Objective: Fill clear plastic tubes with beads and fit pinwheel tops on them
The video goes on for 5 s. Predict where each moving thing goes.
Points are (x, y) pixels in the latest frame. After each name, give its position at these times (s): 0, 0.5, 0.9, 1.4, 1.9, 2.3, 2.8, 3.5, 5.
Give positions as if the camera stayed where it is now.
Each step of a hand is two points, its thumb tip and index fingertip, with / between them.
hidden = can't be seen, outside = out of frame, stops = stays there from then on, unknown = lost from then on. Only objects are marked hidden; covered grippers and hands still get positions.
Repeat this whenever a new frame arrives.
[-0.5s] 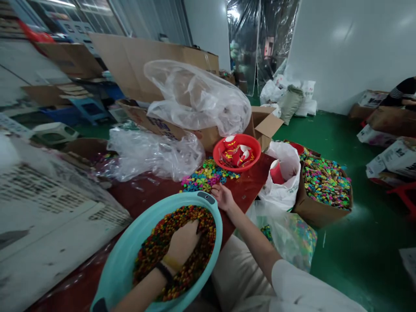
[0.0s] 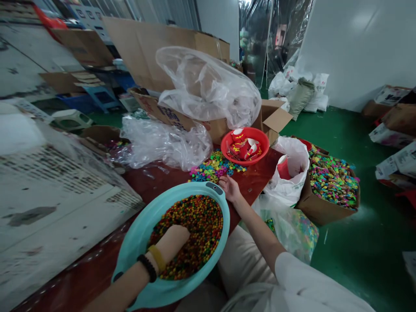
left hand: (183, 235)/(186, 242) (208, 234)/(207, 234) (211, 218)/(209, 219) (208, 212)/(204, 204) (185, 214)/(186, 213) (208, 224)/(217, 221) (206, 229)/(208, 231) (193, 241)/(195, 246) (164, 216)/(158, 199)

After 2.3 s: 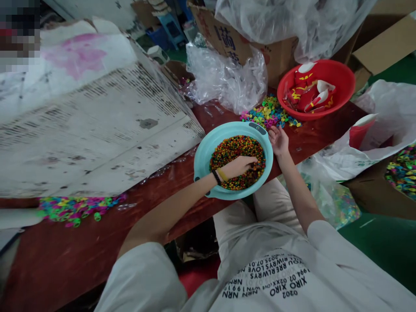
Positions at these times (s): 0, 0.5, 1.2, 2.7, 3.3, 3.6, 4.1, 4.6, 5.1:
clear plastic tube with beads: hidden hidden hidden (219, 143) (202, 124) (215, 138) (227, 140) (239, 143) (233, 138)
left hand: (249, 164)/(256, 164) (246, 167)/(247, 169) (236, 172)/(237, 176) (216, 146)/(212, 129) (196, 122)/(196, 109) (218, 136)/(218, 133) (247, 174)/(251, 176) (240, 146)/(240, 136) (234, 137)/(233, 127)
right hand: (277, 125)/(273, 129) (278, 123)/(273, 128) (280, 123)/(273, 127) (280, 124)/(274, 129) (282, 124)/(276, 130) (283, 123)/(277, 131) (284, 124)/(276, 130) (277, 121)/(266, 128) (238, 141)/(236, 139)

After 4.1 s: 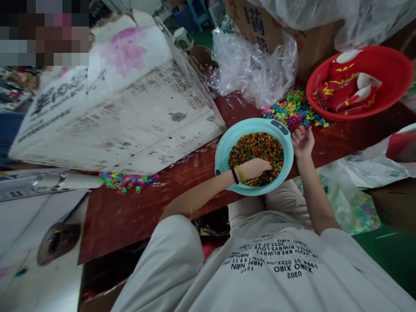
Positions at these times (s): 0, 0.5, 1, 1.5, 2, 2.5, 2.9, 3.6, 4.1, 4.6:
clear plastic tube with beads: (248, 137) (260, 141) (255, 136) (264, 134) (272, 127) (264, 134) (259, 141) (261, 154) (238, 208) (226, 217)
yellow and pink pinwheel top: hidden hidden hidden hidden (270, 107) (258, 131) (247, 136) (242, 159) (226, 201) (218, 202)
left hand: (264, 171)/(267, 173) (261, 144)/(261, 134) (256, 135)/(255, 125) (263, 99)/(266, 110) (270, 110)/(270, 108) (257, 135)/(257, 132) (246, 140)/(244, 139) (247, 162)/(239, 168) (218, 234)/(219, 231) (207, 234)/(228, 216)
right hand: (310, 123)/(300, 129) (304, 123)/(291, 128) (260, 140)/(257, 136) (264, 136)/(264, 134) (270, 131)/(271, 128) (270, 133)/(262, 131) (264, 141)/(257, 139) (265, 160)/(257, 154) (243, 198)/(244, 192) (225, 208)/(242, 219)

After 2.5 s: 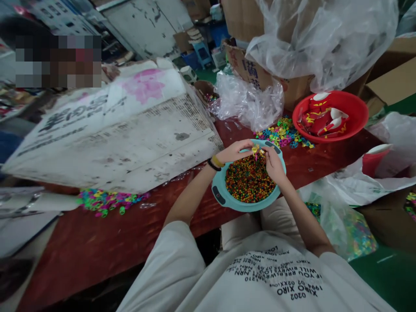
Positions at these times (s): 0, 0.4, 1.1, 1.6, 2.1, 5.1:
clear plastic tube with beads: (260, 153) (256, 158) (258, 170) (236, 222) (225, 233) hidden
yellow and pink pinwheel top: (255, 150) (245, 154) (241, 174) (225, 215) (217, 216) hidden
left hand: (254, 153)/(254, 151) (244, 158)/(243, 157) (245, 177)/(237, 183) (218, 247)/(219, 244) (206, 248)/(227, 230) (163, 199)/(167, 194)
right hand: (265, 152)/(258, 150) (260, 159)/(254, 157) (261, 176)/(254, 170) (240, 213)/(241, 209) (224, 223)/(240, 236) unknown

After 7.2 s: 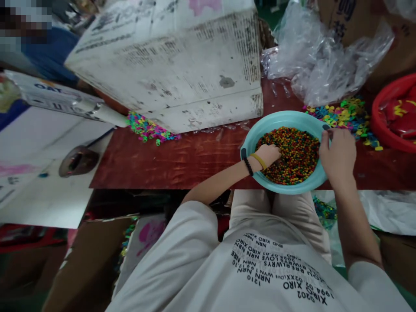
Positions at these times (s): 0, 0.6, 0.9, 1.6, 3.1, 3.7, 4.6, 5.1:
empty clear plastic tube: hidden hidden hidden (275, 150) (277, 143) (282, 138) (298, 131) (296, 132)
empty clear plastic tube: hidden (221, 135) (222, 136) (273, 143) (283, 141) (285, 135) (300, 128) (298, 129)
empty clear plastic tube: hidden hidden hidden hidden hidden (276, 135) (296, 129) (295, 130)
left hand: (276, 156)/(277, 160) (222, 140)/(219, 138) (225, 144)/(224, 141) (271, 155)/(272, 145) (211, 132)/(210, 129) (273, 144)/(277, 135) (216, 137)/(221, 132) (218, 127)/(212, 130)
right hand: (320, 134)/(321, 136) (276, 154)/(268, 155) (275, 159)/(273, 161) (269, 155)/(263, 150) (271, 145)/(273, 145) (274, 143)/(271, 140) (290, 133)/(289, 133) (287, 134)/(287, 133)

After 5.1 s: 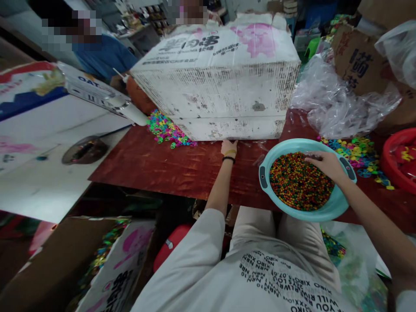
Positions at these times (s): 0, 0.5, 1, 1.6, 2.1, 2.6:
empty clear plastic tube: hidden hidden (239, 150) (227, 146) (233, 148) (239, 150)
left hand: (237, 141)/(229, 143) (252, 157)/(260, 158) (255, 163)/(257, 166) (229, 149)/(229, 149) unknown

